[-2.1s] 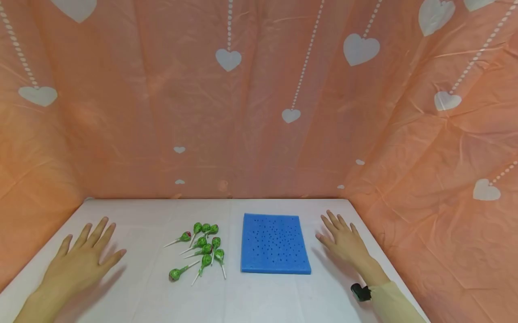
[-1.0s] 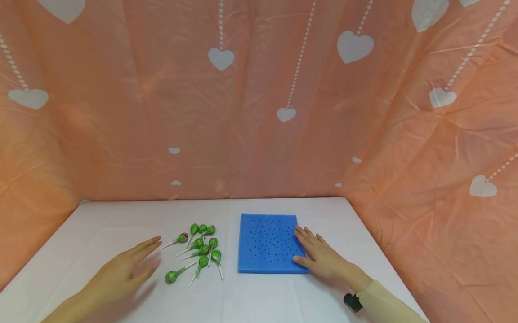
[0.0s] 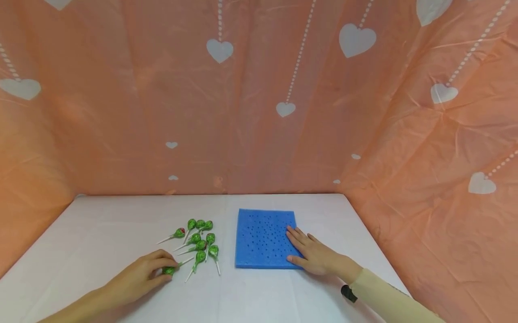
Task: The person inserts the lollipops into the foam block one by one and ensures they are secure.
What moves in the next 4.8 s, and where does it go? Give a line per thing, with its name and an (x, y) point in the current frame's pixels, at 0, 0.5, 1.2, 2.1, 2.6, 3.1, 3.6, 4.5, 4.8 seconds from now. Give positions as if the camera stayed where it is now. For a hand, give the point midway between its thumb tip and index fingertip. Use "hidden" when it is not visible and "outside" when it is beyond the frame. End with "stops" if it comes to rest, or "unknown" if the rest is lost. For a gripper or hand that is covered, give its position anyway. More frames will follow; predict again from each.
green wrapped lollipop: (169, 270) (169, 271) (168, 257) (209, 226) (226, 213) (238, 208) (242, 202) (244, 205) (245, 205)
left hand: (173, 274) (174, 275) (169, 258) (209, 228) (227, 214) (238, 207) (240, 200) (243, 203) (244, 203)

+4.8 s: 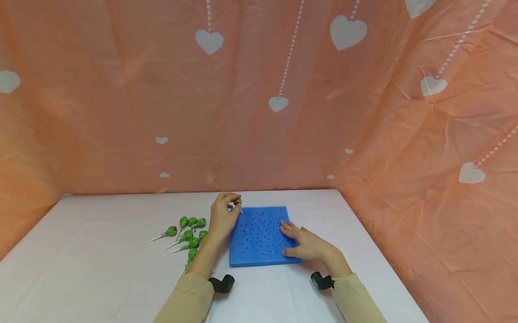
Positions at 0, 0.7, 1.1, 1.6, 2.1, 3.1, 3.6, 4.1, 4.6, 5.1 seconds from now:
green wrapped lollipop: (171, 231) (171, 231) (171, 231) (171, 231) (171, 231) (171, 231) (171, 230) (172, 228) (174, 227) (177, 216)
left hand: (237, 200) (239, 203) (240, 203) (238, 200) (224, 194) (177, 215) (173, 227) (172, 229) (172, 229) (177, 217)

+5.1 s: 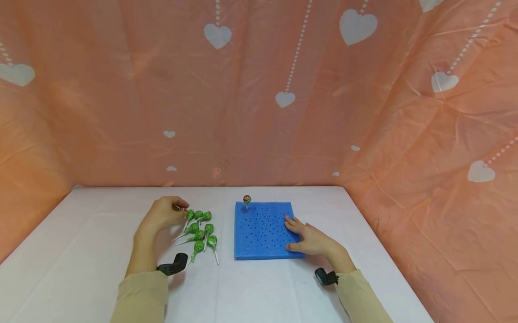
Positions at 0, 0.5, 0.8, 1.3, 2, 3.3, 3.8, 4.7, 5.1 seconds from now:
green wrapped lollipop: (184, 210) (197, 198) (208, 193) (232, 191) (248, 191) (253, 195) stops
left hand: (184, 211) (198, 198) (209, 194) (232, 192) (248, 190) (252, 193) (252, 195) (251, 194) (243, 188)

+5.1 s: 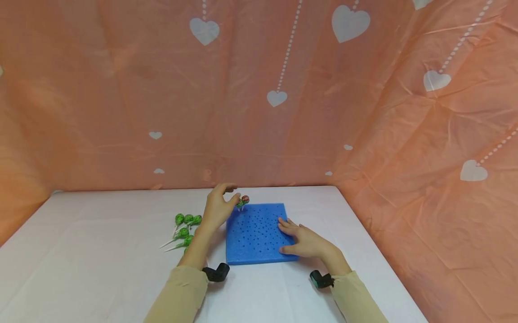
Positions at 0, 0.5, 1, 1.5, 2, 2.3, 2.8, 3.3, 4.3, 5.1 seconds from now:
green wrapped lollipop: (180, 219) hidden hidden hidden (180, 220) (180, 219) (179, 214) (184, 203) (210, 190) (231, 190)
left hand: (235, 190) (211, 185) (189, 192) (182, 205) (179, 213) (178, 216) (178, 213) (183, 201) (210, 189) (230, 189)

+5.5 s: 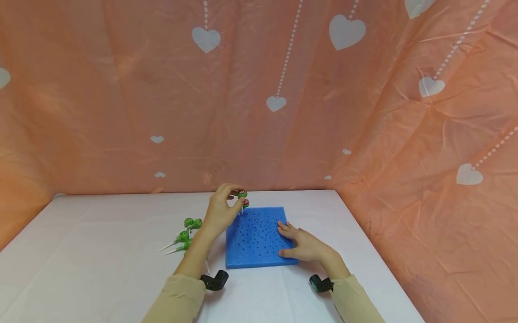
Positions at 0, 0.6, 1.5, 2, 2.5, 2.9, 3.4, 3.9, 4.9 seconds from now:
green wrapped lollipop: (242, 195) (251, 196) (253, 198) (253, 199) (254, 200) stops
left hand: (240, 194) (249, 196) (250, 198) (251, 198) (252, 200) (252, 200) (251, 201) (250, 203) (246, 199)

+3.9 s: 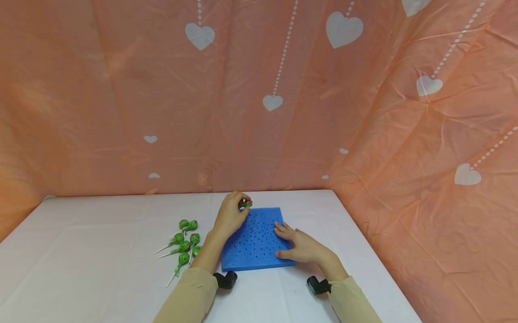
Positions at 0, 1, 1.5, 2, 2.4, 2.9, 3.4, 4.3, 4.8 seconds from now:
green wrapped lollipop: (184, 224) (184, 224) (184, 224) (184, 224) (184, 224) (184, 224) (184, 224) (184, 219) (183, 209)
left hand: (247, 204) (243, 200) (219, 195) (186, 197) (181, 208) (183, 219) (185, 222) (184, 218) (183, 208)

